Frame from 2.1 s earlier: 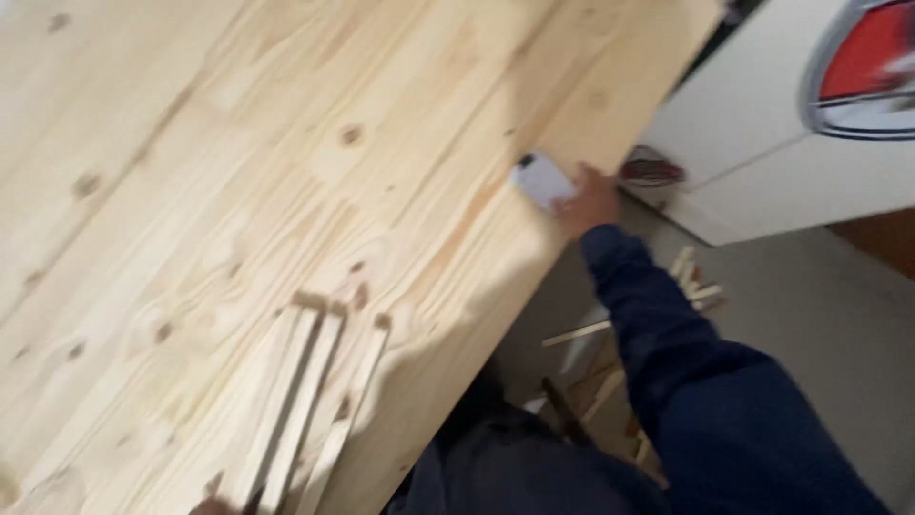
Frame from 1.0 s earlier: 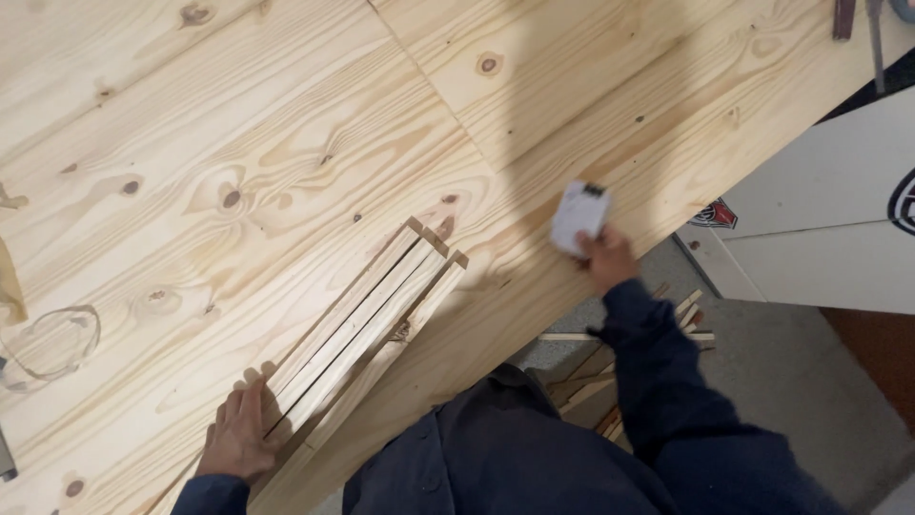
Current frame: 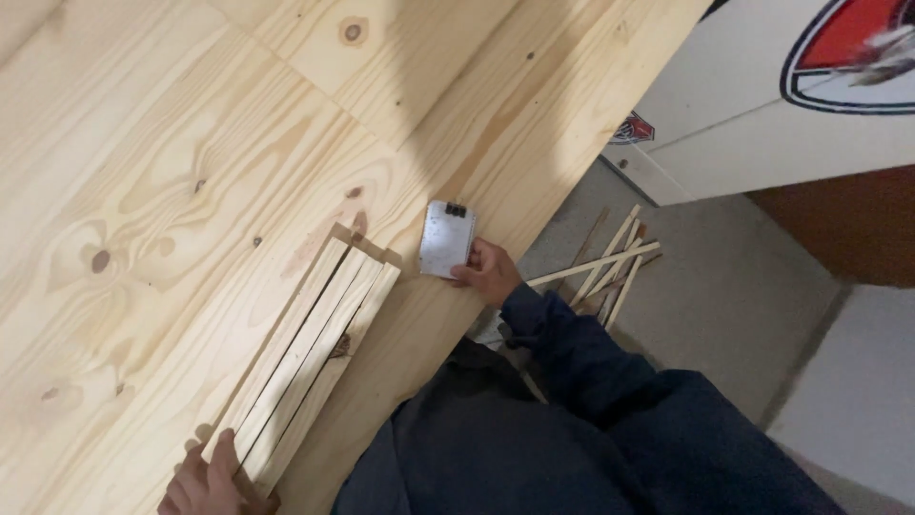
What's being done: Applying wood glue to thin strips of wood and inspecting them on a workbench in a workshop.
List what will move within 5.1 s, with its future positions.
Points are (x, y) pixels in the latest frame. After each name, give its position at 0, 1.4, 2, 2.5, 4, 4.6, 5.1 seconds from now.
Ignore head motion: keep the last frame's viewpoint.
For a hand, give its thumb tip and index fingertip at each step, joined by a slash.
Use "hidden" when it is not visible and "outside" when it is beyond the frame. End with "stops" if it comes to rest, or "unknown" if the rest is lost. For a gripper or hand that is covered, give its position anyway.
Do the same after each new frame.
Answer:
small white notepad with binder clip: (446, 239) (445, 237) (447, 236) (444, 236) (454, 220) (456, 215) (442, 220)
bundle of pine wood strips: (260, 455) (265, 438) (267, 436) (276, 422) (249, 437) (275, 428) (267, 429)
single pine strip with brown side: (236, 426) (238, 405) (239, 407) (247, 397) (230, 414) (250, 408) (236, 412)
left hand: (275, 507)/(226, 434) (292, 454)/(234, 412) (291, 456)/(236, 416) (270, 414)/(206, 398) (274, 443)/(204, 409) (251, 425)/(216, 401) (240, 426)/(213, 401)
right hand: (450, 271)/(452, 250) (454, 269)/(449, 246) (454, 269)/(449, 247) (454, 269)/(449, 248) (460, 252)/(466, 234) (462, 247)/(464, 241) (453, 249)/(455, 238)

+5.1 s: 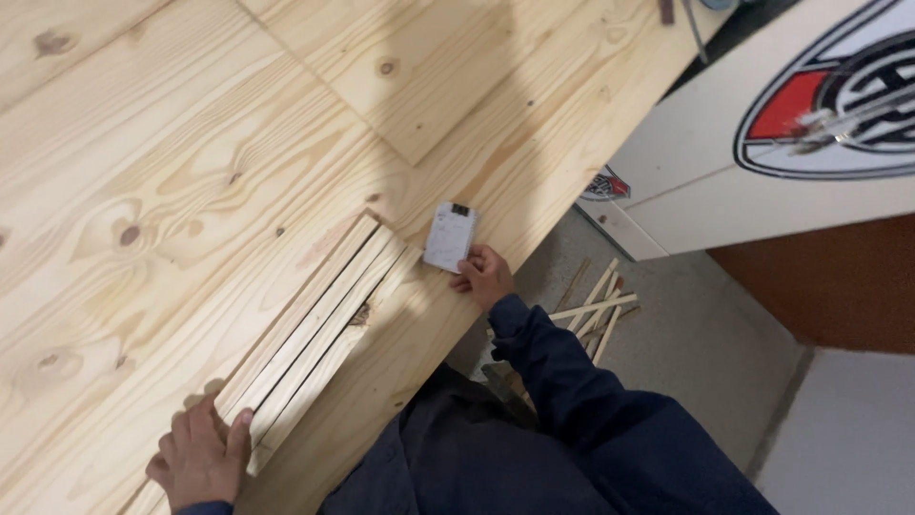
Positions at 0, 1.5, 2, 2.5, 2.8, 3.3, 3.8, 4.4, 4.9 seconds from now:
bundle of pine wood strips: (269, 418) hidden hidden (267, 434) (267, 438) (271, 428) (290, 377) stops
single pine strip with brown side: (242, 398) hidden hidden (245, 403) (249, 406) (249, 401) (268, 369) (266, 373) (269, 366)
right hand: (460, 260)/(461, 252) (456, 261)/(456, 253) (459, 259)/(460, 255) (463, 260)/(465, 261) (464, 259)/(468, 255) (460, 259)/(459, 261) (407, 284)/(403, 261) (405, 283)/(399, 261) (383, 265)/(373, 236)

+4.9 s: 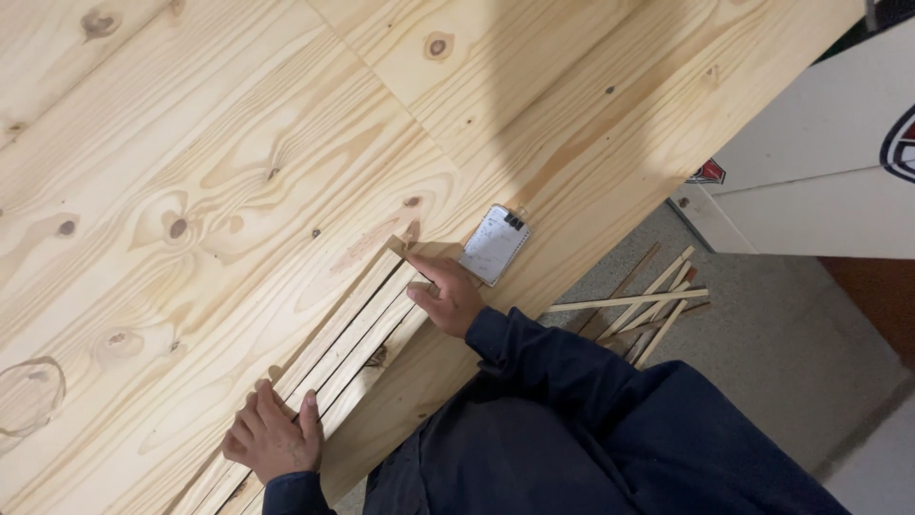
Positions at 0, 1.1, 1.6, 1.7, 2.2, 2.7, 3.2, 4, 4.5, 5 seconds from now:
bundle of pine wood strips: (315, 398) (292, 418) (272, 444) (268, 448) (255, 467) (254, 462) (225, 480) (169, 431) outside outside
single pine strip with brown side: (293, 383) (269, 406) (252, 429) (248, 434) (236, 451) (236, 447) (206, 467) (97, 423) outside outside
left hand: (310, 395)/(263, 383) (324, 389)/(278, 378) (302, 490)/(215, 451) outside/(200, 477) (282, 493)/(187, 470) (289, 505)/(212, 456) (278, 484)/(161, 467) (68, 491)/(7, 486) outside outside
right hand: (412, 287)/(406, 252) (415, 287)/(416, 255) (382, 393)/(344, 318) (373, 425)/(314, 353) (309, 447)/(261, 392) (304, 437)/(263, 388) (274, 483)/(240, 406) (233, 509)/(218, 368) outside outside

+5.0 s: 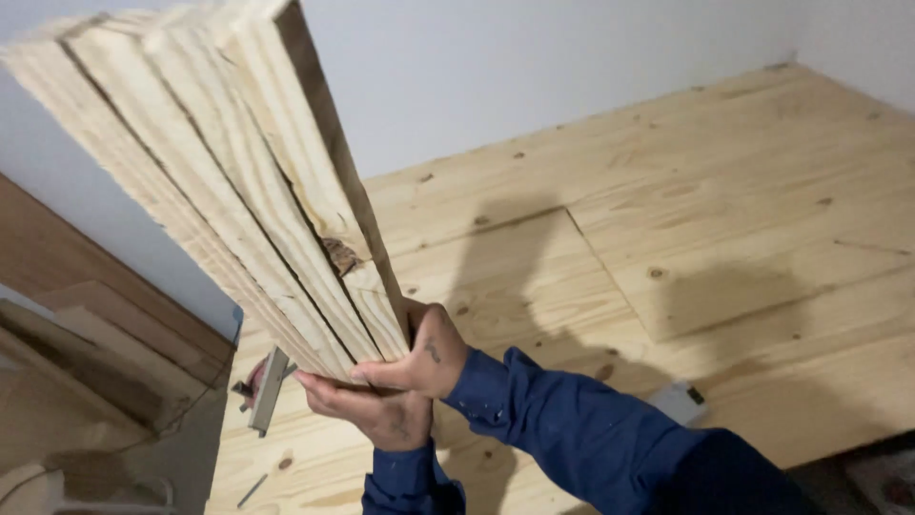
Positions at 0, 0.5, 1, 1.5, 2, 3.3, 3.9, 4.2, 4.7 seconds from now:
bundle of pine wood strips: (347, 322) (326, 339) (338, 344) (341, 336) (349, 329) stops
single pine strip with brown side: (286, 329) (271, 344) (280, 354) (277, 347) (228, 355) (128, 447) (135, 448) (123, 470) (127, 478)
left hand: (397, 359)/(300, 377) (378, 369)/(291, 394) (368, 396)/(319, 362) (357, 394)/(293, 396) (298, 387)/(298, 371) (254, 446)/(253, 456) (257, 444)/(246, 448) (250, 455)/(235, 460) (247, 448)/(245, 460)
right hand: (358, 366)/(362, 328) (346, 383)/(363, 353) (342, 390)/(352, 353) (331, 402)/(341, 320) (337, 373)/(356, 328) (344, 377)/(363, 327) stops

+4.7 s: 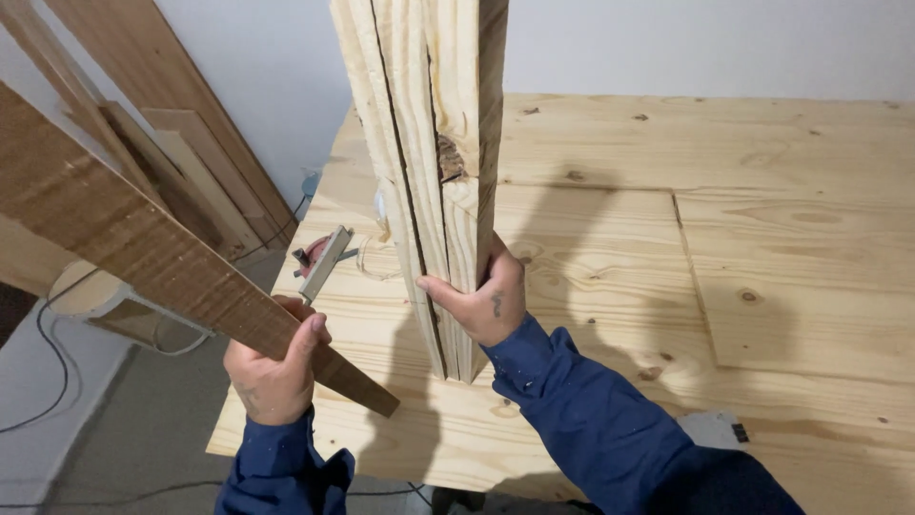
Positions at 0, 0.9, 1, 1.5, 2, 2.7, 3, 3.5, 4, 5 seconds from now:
bundle of pine wood strips: (445, 236) (449, 236) (448, 235) (441, 233) (439, 226) (444, 228) (443, 227) (447, 227) (439, 215) (450, 216)
single pine strip with brown side: (214, 293) (240, 296) (238, 294) (309, 255) (349, 241) (357, 226) (367, 215) (385, 215) (389, 207) (405, 206)
left hand: (320, 308)/(314, 318) (340, 317)/(317, 307) (343, 315)/(322, 305) (388, 304)/(370, 298) (407, 278)/(383, 262) (382, 265)/(376, 245) (383, 250)/(375, 229) (400, 247)/(396, 224) (399, 246)/(401, 229) (421, 261)/(414, 235)
right hand: (425, 278)/(456, 234) (423, 279)/(466, 236) (424, 280)/(468, 235) (424, 279)/(453, 237) (419, 278)/(451, 238) (418, 276)/(447, 224) (422, 275)/(445, 232) (426, 277)/(452, 237) (426, 277)/(457, 234) (425, 285)/(476, 243)

